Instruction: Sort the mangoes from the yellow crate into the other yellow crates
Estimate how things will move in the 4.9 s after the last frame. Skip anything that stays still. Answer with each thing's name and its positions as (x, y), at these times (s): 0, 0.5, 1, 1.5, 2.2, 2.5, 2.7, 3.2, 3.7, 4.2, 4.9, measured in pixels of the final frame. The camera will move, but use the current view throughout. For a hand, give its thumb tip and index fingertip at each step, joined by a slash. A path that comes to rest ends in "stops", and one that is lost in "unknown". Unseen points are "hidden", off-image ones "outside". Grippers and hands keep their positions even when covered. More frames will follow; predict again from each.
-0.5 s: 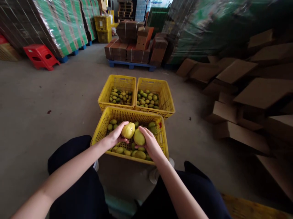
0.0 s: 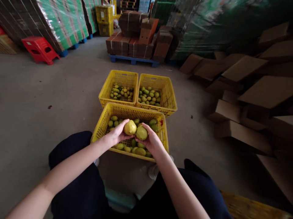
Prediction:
pale yellow-green mango: (142, 133) (139, 132) (137, 129) (128, 126) (131, 136) (131, 137) (132, 138) (132, 138) (129, 132) (131, 125) (130, 128)
large yellow mango: (130, 128) (126, 128) (131, 134) (150, 132) (143, 139) (143, 139) (143, 139) (143, 140) (141, 137) (146, 129) (141, 131)
left hand: (130, 119)/(133, 123) (127, 116)/(131, 120) (131, 122)/(137, 124) (122, 109)/(129, 118) (129, 124)/(134, 131) (131, 127)/(135, 132) (132, 126)/(136, 133) (132, 128)/(137, 135) (128, 118)/(135, 130) (131, 117)/(134, 122) (128, 120)/(131, 127)
right hand: (141, 123)/(141, 126) (138, 124)/(136, 124) (125, 132)/(129, 127) (161, 121)/(150, 124) (150, 130)/(138, 131) (151, 131)/(138, 133) (151, 131)/(138, 133) (150, 131)/(138, 133) (148, 125)/(140, 130) (149, 122)/(146, 123) (143, 124)/(138, 127)

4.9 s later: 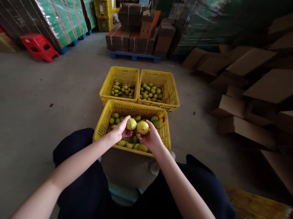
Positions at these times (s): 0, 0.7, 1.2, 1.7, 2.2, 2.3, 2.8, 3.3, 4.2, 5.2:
left hand: (130, 116)/(133, 124) (131, 115)/(134, 115) (133, 112)/(133, 114) (127, 113)/(134, 114) (127, 111)/(131, 114) (128, 111)/(133, 112) (128, 111)/(133, 115) (126, 115)/(133, 114) (127, 113)/(131, 115) (125, 116)/(132, 118)
right hand: (145, 121)/(140, 124) (144, 117)/(142, 119) (148, 116)/(146, 120) (149, 116)/(145, 119) (147, 118)/(144, 120) (148, 118)/(143, 120) (150, 118)/(146, 120) (147, 122)/(144, 121) (145, 121)/(143, 122) (147, 123)/(141, 121)

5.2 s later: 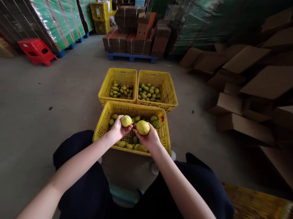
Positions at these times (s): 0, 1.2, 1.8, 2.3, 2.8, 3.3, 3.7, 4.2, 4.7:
pale yellow-green mango: (126, 121) (127, 121) (127, 122) (127, 122) (128, 122) (128, 123) (128, 122) (131, 115) (133, 117)
large yellow mango: (143, 128) (142, 127) (141, 127) (141, 127) (140, 128) (141, 128) (142, 126) (149, 118) (148, 119)
left hand: (124, 116)/(131, 118) (125, 116)/(132, 119) (125, 117)/(131, 119) (125, 117)/(131, 120) (125, 117)/(130, 120) (126, 117)/(131, 120) (125, 116)/(130, 119) (139, 122)/(132, 107) (138, 125)/(135, 111)
right hand: (146, 123)/(139, 121) (145, 123)/(140, 121) (144, 123)/(140, 122) (144, 123)/(140, 122) (144, 123)/(141, 122) (144, 123)/(141, 122) (145, 122)/(142, 121) (144, 119)/(151, 114) (144, 121)/(149, 114)

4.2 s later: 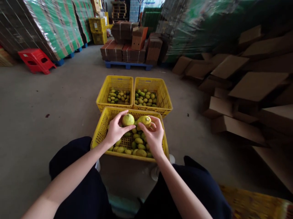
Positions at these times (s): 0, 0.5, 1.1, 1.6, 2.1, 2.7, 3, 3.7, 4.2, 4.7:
pale yellow-green mango: (128, 120) (130, 121) (130, 122) (127, 123) (124, 124) (123, 121) (128, 116) (130, 113) (132, 131) (114, 100)
large yellow mango: (145, 122) (144, 123) (143, 123) (140, 127) (142, 129) (147, 125) (145, 119) (142, 116) (157, 123) (160, 127)
left hand: (135, 126)/(129, 112) (135, 129)/(131, 116) (136, 129)/(132, 117) (125, 117)/(128, 117) (124, 116)/(128, 118) (119, 113)/(125, 109) (122, 107)/(129, 103) (124, 105)/(130, 99) (131, 127)/(135, 128) (111, 106)/(115, 109)
right hand: (140, 123)/(147, 118) (140, 125)/(145, 118) (139, 126)/(144, 117) (143, 121)/(141, 119) (143, 121)/(140, 122) (151, 118)/(147, 114) (150, 112)/(147, 107) (148, 109)/(146, 105) (163, 121)/(161, 115) (165, 124)/(162, 119)

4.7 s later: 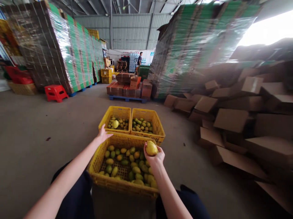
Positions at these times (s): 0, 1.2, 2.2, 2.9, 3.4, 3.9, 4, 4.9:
smooth yellow-green mango: hidden hidden (112, 152) (122, 147) (118, 131) (119, 142) (121, 139) (122, 144)
bumpy green mango: hidden hidden (133, 153) (141, 152) (133, 138) (136, 143) (135, 144) (133, 148)
left hand: (112, 129)/(115, 132) (109, 168)/(109, 166) (113, 161)/(115, 159) (123, 151)/(122, 147) (113, 124)/(122, 128) (119, 132)/(124, 132) (119, 128)/(124, 126) (121, 134)/(125, 137)
right hand: (155, 146)/(153, 142) (143, 151)/(144, 150) (130, 154)/(134, 151) (137, 153)/(141, 149) (129, 140)/(133, 136) (132, 144)/(134, 140) (131, 142)/(132, 141) (127, 146)/(130, 144)

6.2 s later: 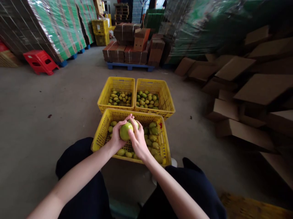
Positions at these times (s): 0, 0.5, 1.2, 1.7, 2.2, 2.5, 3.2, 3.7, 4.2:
smooth yellow-green mango: (126, 131) (126, 136) (135, 129) (139, 129) (143, 131) (141, 132) (142, 136) (147, 138) (149, 130)
bumpy green mango: (135, 125) (122, 125) (122, 127) (125, 123) (124, 125) (123, 122) (123, 125) (127, 130) (123, 125)
left hand: (126, 122)/(132, 115) (118, 115)/(125, 116) (119, 114)/(127, 122) (123, 118)/(125, 118) (123, 121)/(127, 118) (121, 114)/(124, 117) (122, 118)/(127, 119) (125, 123)/(130, 124) (122, 118)/(124, 116)
right hand: (128, 130)/(129, 119) (120, 140)/(125, 126) (130, 135)/(133, 123) (141, 124)/(138, 125) (142, 122)/(141, 125) (142, 121)/(138, 124) (145, 122)/(138, 127) (149, 127)/(142, 128) (153, 120)/(148, 120)

